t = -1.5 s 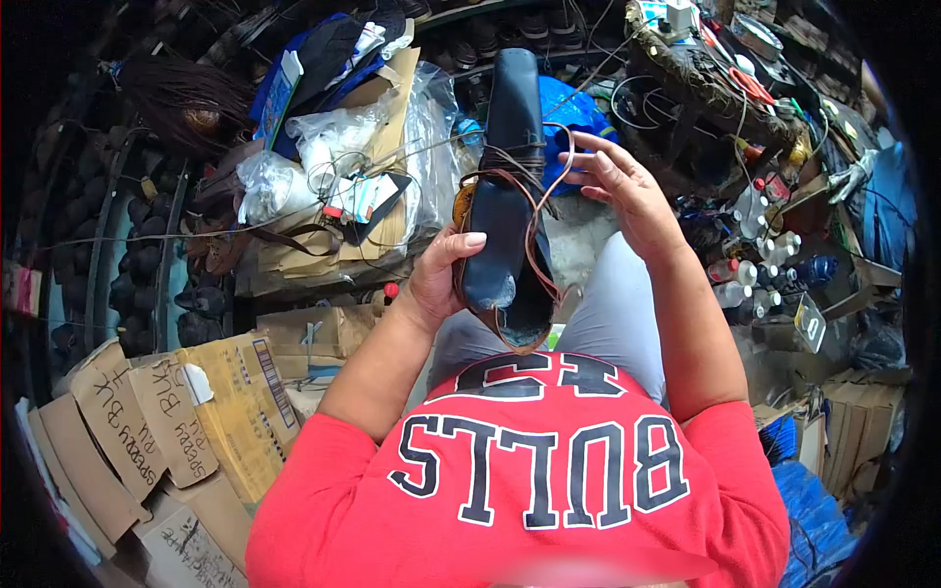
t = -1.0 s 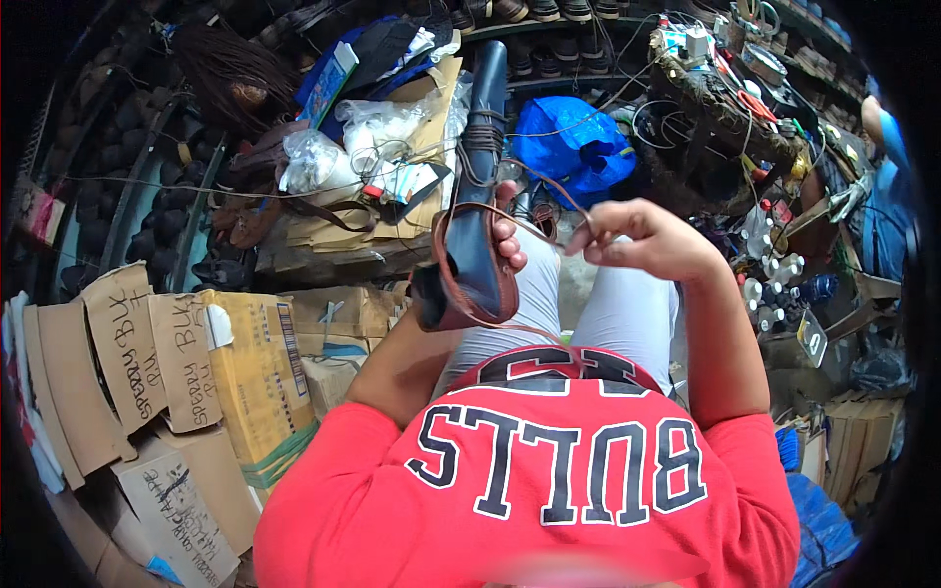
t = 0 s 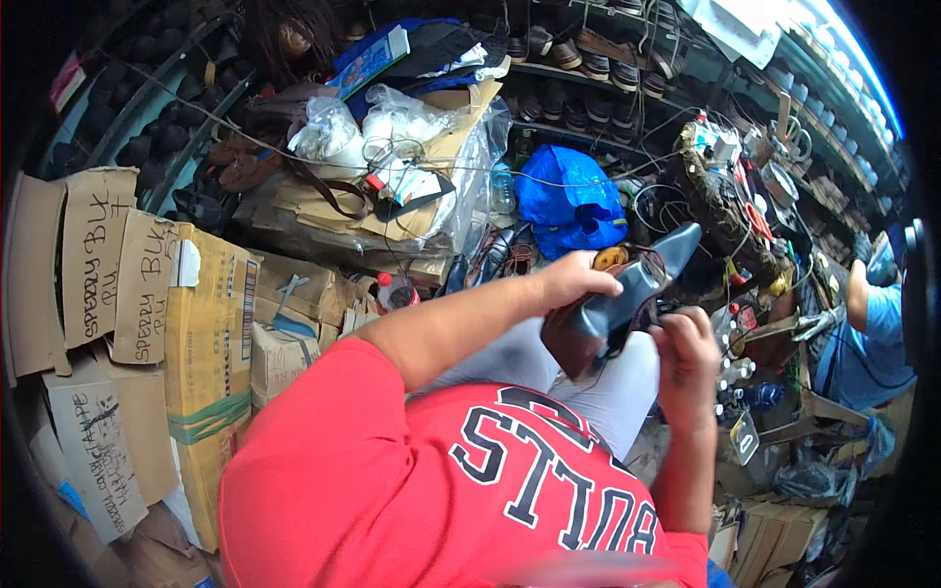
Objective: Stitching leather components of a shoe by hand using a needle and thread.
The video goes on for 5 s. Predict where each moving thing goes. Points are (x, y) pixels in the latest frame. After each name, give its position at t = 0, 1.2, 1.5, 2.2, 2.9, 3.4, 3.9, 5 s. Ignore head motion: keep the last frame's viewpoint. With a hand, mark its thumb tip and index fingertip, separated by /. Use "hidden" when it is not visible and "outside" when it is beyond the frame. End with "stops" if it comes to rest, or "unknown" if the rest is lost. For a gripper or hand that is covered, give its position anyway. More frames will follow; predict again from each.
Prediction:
black and brown leather shoe upper: (617, 298) (591, 358) (585, 354) (577, 348) (580, 347) (580, 353) (581, 354) (591, 346)
brown leather shoelace: (654, 306) (607, 343) (613, 358) (607, 323) (585, 317) (590, 336) (611, 344) (537, 260)
left hand: (623, 288)/(631, 280) (559, 381)/(592, 334) (582, 351)/(591, 323) (568, 307)/(575, 307) (584, 282)/(588, 269) (504, 236)/(516, 231) (612, 325)/(612, 332) (464, 153)/(463, 156)
right hand: (658, 334)/(662, 327) (695, 429)/(723, 395) (621, 392)/(617, 392) (631, 361)/(655, 326) (628, 359)/(653, 329) (627, 366)/(651, 333) (632, 362)/(654, 336) (624, 346)/(625, 366)

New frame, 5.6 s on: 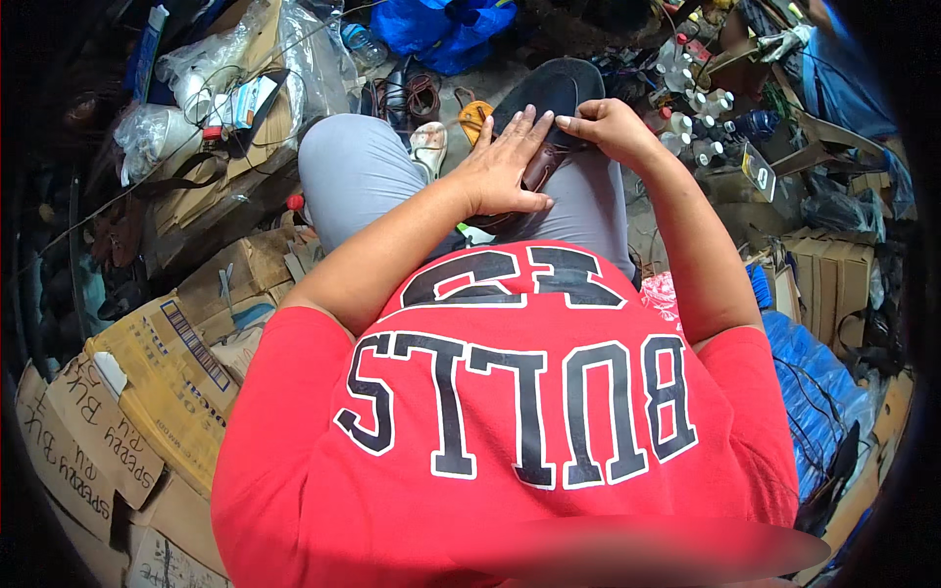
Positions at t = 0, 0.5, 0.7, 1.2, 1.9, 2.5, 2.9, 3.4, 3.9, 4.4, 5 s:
black and brown leather shoe upper: (540, 135) (544, 142) (543, 138) (532, 142) (519, 152) stops
dark stitching thread: hidden hidden hidden (547, 139) (464, 152) (465, 136) (574, 125) (689, 176) (604, 151) (592, 157) (558, 161)
left hand: (545, 206)/(546, 116) (545, 198)/(533, 113) (546, 191)/(534, 106) (541, 139)/(557, 124) (295, 312)/(299, 253) (110, 178)/(132, 192) (361, 111)/(352, 82) (585, 133)/(593, 124) (379, 249)/(369, 240) (548, 129)/(560, 65) (506, 109)/(510, 117)
right hand: (558, 125)/(579, 139) (552, 116)/(576, 126) (545, 118)/(565, 123) (556, 153)/(565, 152) (641, 191)/(653, 189) (746, 198)/(745, 199) (758, 217)/(758, 218) (814, 227)/(813, 223) (877, 273)/(873, 266) (828, 197)/(811, 179) (805, 162)/(799, 158)

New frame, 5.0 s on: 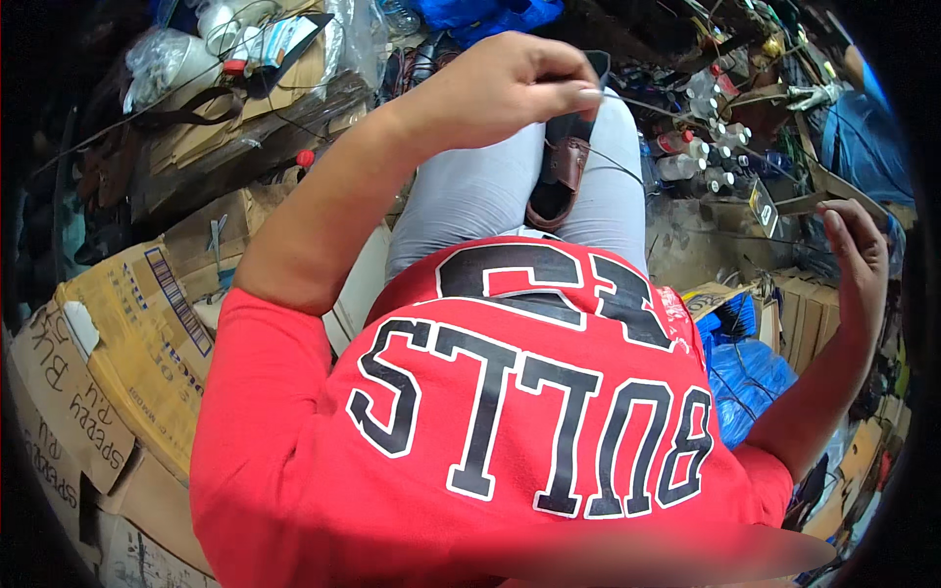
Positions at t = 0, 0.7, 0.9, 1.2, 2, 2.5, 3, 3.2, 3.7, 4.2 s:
black and brown leather shoe upper: (566, 144) (566, 144) (566, 144) (567, 136) (571, 140) (569, 137) (567, 137) (568, 138) (574, 131) (583, 137)
metal sewing needle: (617, 98) (566, 142) (598, 149) (596, 138) (596, 144) (603, 127) (593, 143) (595, 145) (603, 120) (620, 138)
left hand: (594, 103)/(589, 112) (548, 137)/(544, 137) (583, 151)/(577, 144) (574, 105)/(580, 76) (585, 123)/(589, 111) (573, 13)/(568, 15) (575, 125)/(580, 114) (580, 118)/(586, 114) (528, 106)/(538, 95) (555, 149)/(569, 137)
right hand: (828, 216)/(822, 211) (732, 203)/(732, 177) (614, 171)/(612, 133) (624, 153)/(614, 143) (625, 156)/(613, 149) (628, 146)/(621, 139) (621, 158)/(612, 149) (622, 156)/(614, 149) (615, 131)/(621, 114) (619, 145)/(625, 137)

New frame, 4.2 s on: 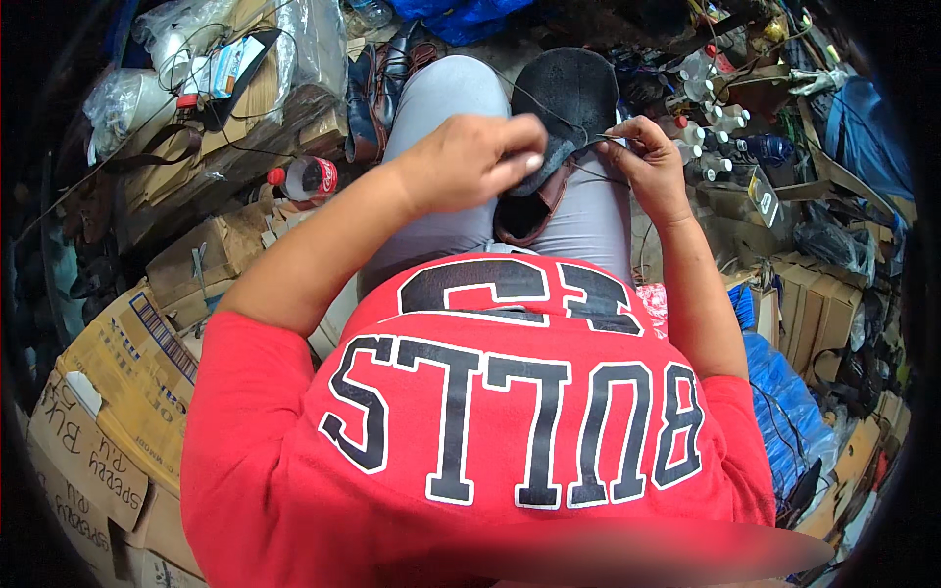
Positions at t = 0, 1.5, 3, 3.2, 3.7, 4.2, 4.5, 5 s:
metal sewing needle: (601, 138) (570, 121) (576, 149) (577, 148) (573, 142) (575, 127) (571, 139) (567, 141)
left hand: (523, 161)/(540, 146) (524, 159)/(525, 126) (555, 123)/(573, 124) (552, 119)/(574, 124) (551, 117)/(576, 124) (553, 112)/(579, 125) (556, 116)/(579, 123) (558, 121)/(577, 128)
right hand: (600, 146)/(607, 136) (570, 142)/(581, 118) (609, 168)/(598, 154) (609, 167)/(597, 154) (608, 153)/(591, 140) (606, 133)/(591, 128) (609, 143)/(589, 138) (605, 142)/(583, 140)

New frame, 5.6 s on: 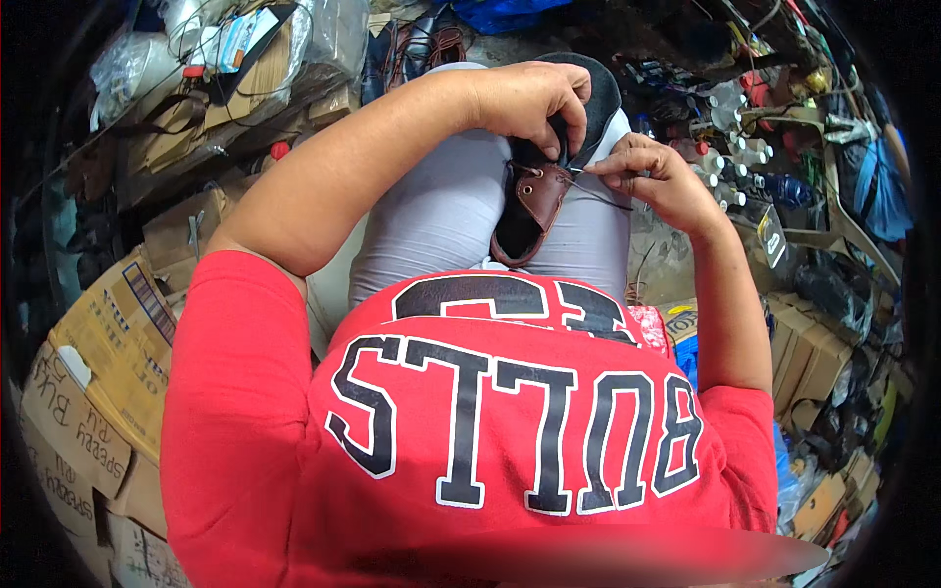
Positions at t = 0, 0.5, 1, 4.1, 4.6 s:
dark stitching thread: (600, 197) (581, 191) (593, 192) (388, 257) (409, 153)
left hand: (544, 153)/(570, 149) (533, 175)/(555, 115) (524, 193)/(524, 176) unknown
right hand: (615, 190)/(591, 173) (613, 196)/(585, 175) (621, 186)/(586, 170) (448, 65)/(431, 24) (595, 191)/(586, 172)

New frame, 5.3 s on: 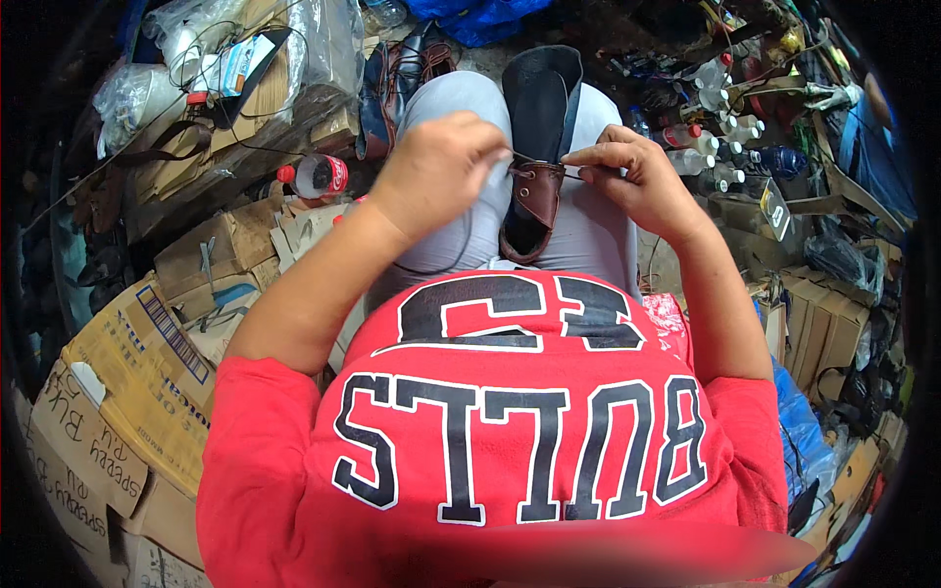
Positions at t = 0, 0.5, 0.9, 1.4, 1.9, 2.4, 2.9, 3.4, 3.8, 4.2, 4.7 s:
dark stitching thread: (459, 253) (473, 125) (472, 125) (511, 134) (516, 138) (524, 140) (519, 133) (480, 117) (512, 130) (432, 115) (505, 114)
metal sewing needle: (553, 165) (547, 162) (546, 165) (552, 164) (554, 165) (555, 162) (555, 165) (547, 164) (532, 161) stops
metal sewing needle: hidden hidden (495, 160) (530, 161) (541, 163) (541, 157) (544, 162) (559, 166) (566, 165) (565, 166) (580, 161)
left hand: (496, 157)/(496, 146) (434, 165)/(450, 144) (461, 166)/(470, 157) (501, 157)/(524, 153) (513, 162)/(532, 159) (509, 157)/(528, 156) (511, 171)/(529, 167) (515, 172)/(518, 162) (513, 162)/(519, 148) (528, 171)/(535, 151) (515, 165)/(512, 158)
right hand: (594, 176)/(574, 158) (591, 203)/(565, 170) (590, 203)/(563, 173) (610, 179)/(573, 167) (614, 182)/(572, 167) (608, 179)/(572, 165) (600, 184)/(570, 169) (588, 188)/(567, 162) (582, 185)/(571, 160) (570, 176)/(567, 156) (587, 172)/(595, 163)

